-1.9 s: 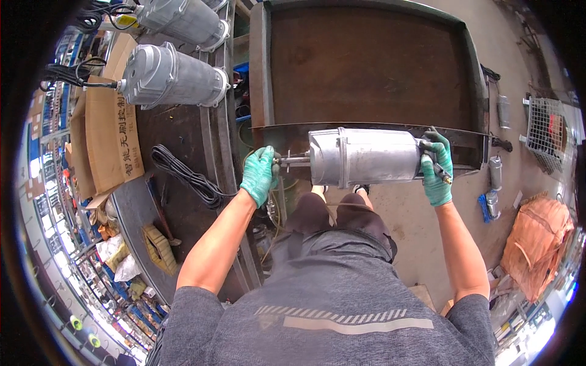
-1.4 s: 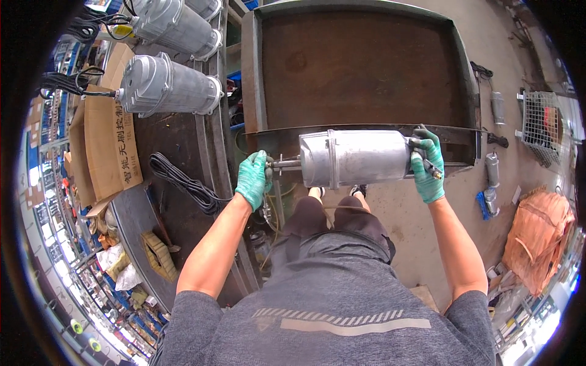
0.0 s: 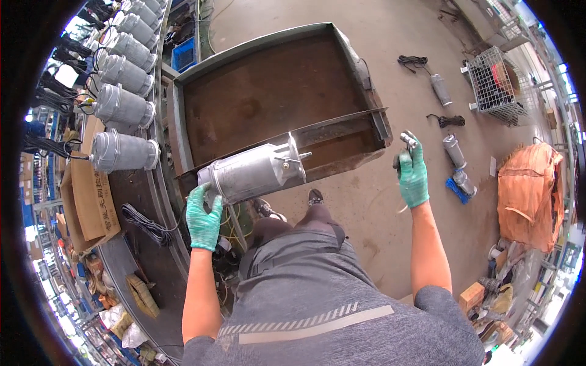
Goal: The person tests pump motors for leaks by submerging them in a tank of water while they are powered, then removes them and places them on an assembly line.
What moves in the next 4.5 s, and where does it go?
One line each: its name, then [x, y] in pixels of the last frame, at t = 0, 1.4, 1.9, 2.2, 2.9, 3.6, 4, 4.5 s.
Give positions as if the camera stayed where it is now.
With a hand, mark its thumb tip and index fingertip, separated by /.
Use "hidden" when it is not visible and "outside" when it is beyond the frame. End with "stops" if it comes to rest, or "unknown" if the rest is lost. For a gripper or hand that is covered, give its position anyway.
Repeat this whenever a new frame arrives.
silver pump motor with black cable: [249, 173] [233, 175] [226, 112] [244, 114] [244, 119] [248, 116] stops
metal air nozzle with hose: [407, 144] hidden [384, 119] stops
metal T-handle socket tool: hidden [195, 193] [192, 127] hidden hidden hidden hidden hidden
left hand: [219, 198]/[209, 185] [174, 211]/[177, 206] [176, 165]/[177, 158] [195, 152]/[196, 148] [198, 152]/[199, 156] [198, 153]/[197, 159] stops
right hand: [403, 151]/[403, 133] [295, 162]/[289, 163] [276, 76]/[276, 83] [281, 83]/[281, 89] [295, 105]/[290, 97] [291, 102]/[293, 99] [291, 102]/[293, 99] [322, 92]/[328, 93]

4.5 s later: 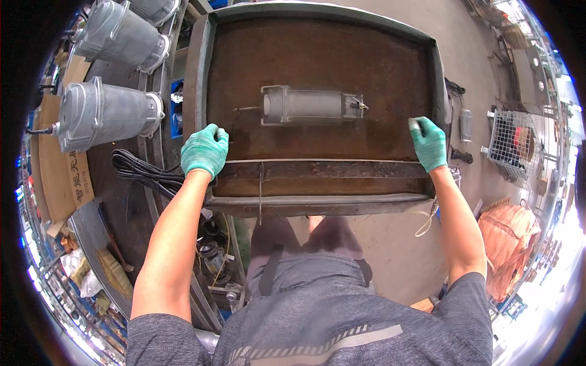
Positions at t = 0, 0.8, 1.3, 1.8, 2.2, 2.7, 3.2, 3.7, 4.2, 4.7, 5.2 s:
left hand: [221, 129]/[214, 138] [215, 129]/[208, 137] [215, 130]/[209, 136] [212, 130]/[206, 136] stops
right hand: [410, 120]/[412, 121] [420, 123]/[421, 133] stops

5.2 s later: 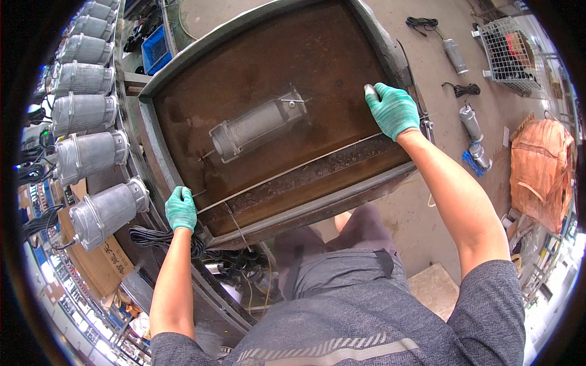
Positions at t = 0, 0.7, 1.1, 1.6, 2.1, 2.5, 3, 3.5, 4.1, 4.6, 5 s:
silver pump motor with black cable: [256, 124] [256, 125] [257, 126] [257, 126] [257, 125] [257, 125] [255, 125] [250, 126] [247, 127] [235, 130] [229, 132]
left hand: [185, 187]/[185, 193] [184, 187]/[185, 193] [185, 187]/[186, 193] [184, 188]/[185, 193] [186, 187]/[186, 192] [186, 187]/[186, 191] [184, 188]/[185, 193] [181, 188]/[183, 193] [179, 189]/[181, 194] [173, 193]/[178, 197] [170, 195]/[175, 199]
right hand: [367, 87]/[377, 98] [367, 88]/[377, 97] [367, 87]/[377, 98] [367, 87]/[377, 98] [369, 87]/[377, 96] [368, 86]/[377, 96] [367, 88]/[375, 98] [365, 87]/[373, 97] [365, 88]/[371, 99] [361, 91]/[366, 102] [361, 92]/[361, 102]

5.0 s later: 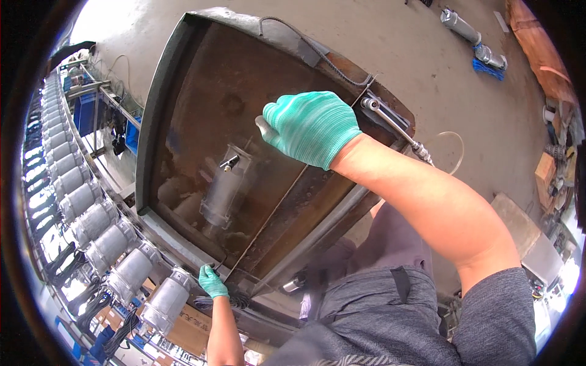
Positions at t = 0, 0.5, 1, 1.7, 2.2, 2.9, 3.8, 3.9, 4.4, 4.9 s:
silver pump motor with black cable: [225, 187] [230, 184] [232, 180] [218, 204] stops
left hand: [207, 265]/[213, 265] [208, 265]/[213, 265] [210, 260]/[215, 261] [211, 256]/[217, 258] stops
right hand: [266, 120]/[282, 122] [265, 118]/[287, 118] [276, 102]/[302, 99] [240, 154]/[251, 135] [247, 142]/[256, 132] [255, 136]/[261, 128] stops

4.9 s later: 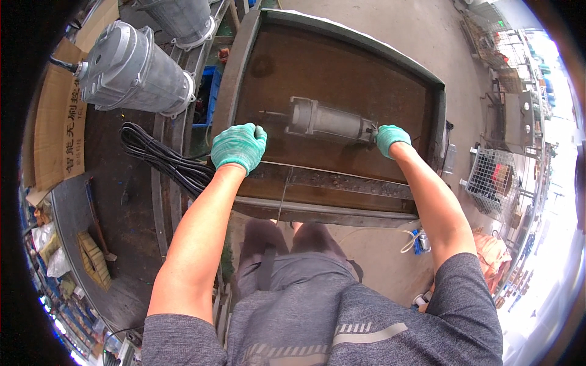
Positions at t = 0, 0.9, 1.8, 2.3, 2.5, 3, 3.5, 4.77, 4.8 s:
silver pump motor with black cable: [331, 122] [329, 121] [379, 138] [399, 170] [373, 192] [335, 220] [329, 207] stops
metal T-handle socket tool: hidden hidden [305, 128] [295, 137] [267, 152] [253, 199] [248, 190] [263, 191] [262, 194]
left hand: [258, 127]/[250, 137] [263, 129]/[249, 136] [255, 113]/[245, 119] [195, 127]/[194, 131] [161, 156]/[164, 156] [163, 210]/[163, 208] [215, 214]/[211, 186] [259, 179]/[255, 179] [258, 188]/[255, 177]
right hand: [384, 142]/[383, 141] [375, 133]/[381, 139] [430, 122]/[443, 127] [482, 168]/[483, 167] [458, 194]/[456, 181] [396, 216]/[394, 212] [389, 209]/[385, 202] stops

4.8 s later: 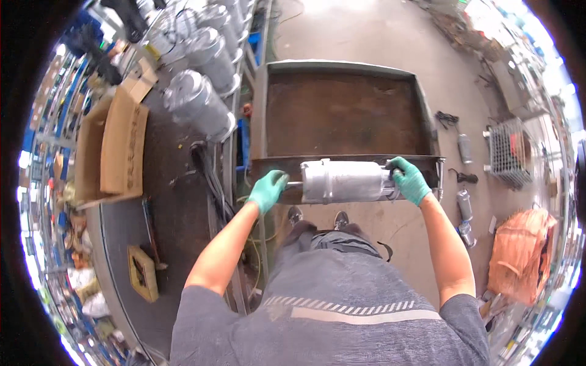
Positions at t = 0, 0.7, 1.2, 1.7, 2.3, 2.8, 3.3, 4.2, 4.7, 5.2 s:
metal T-handle socket tool: [292, 184] [284, 184] [283, 184] [285, 185] [288, 185] [261, 167] stops
left hand: [288, 181]/[285, 177] [280, 184]/[277, 176] [275, 177]/[278, 179] [279, 186]/[280, 183] [274, 177]/[276, 189] [262, 175]/[262, 182] [309, 191]/[296, 168] stops
right hand: [395, 173]/[387, 168] [386, 170]/[378, 166] [386, 171]/[379, 166] [392, 172]/[384, 167] [393, 173]/[384, 167] [392, 172]/[387, 165] [396, 178]/[392, 178] [394, 178]/[395, 178] [392, 181]/[398, 176] [401, 182]/[393, 175]

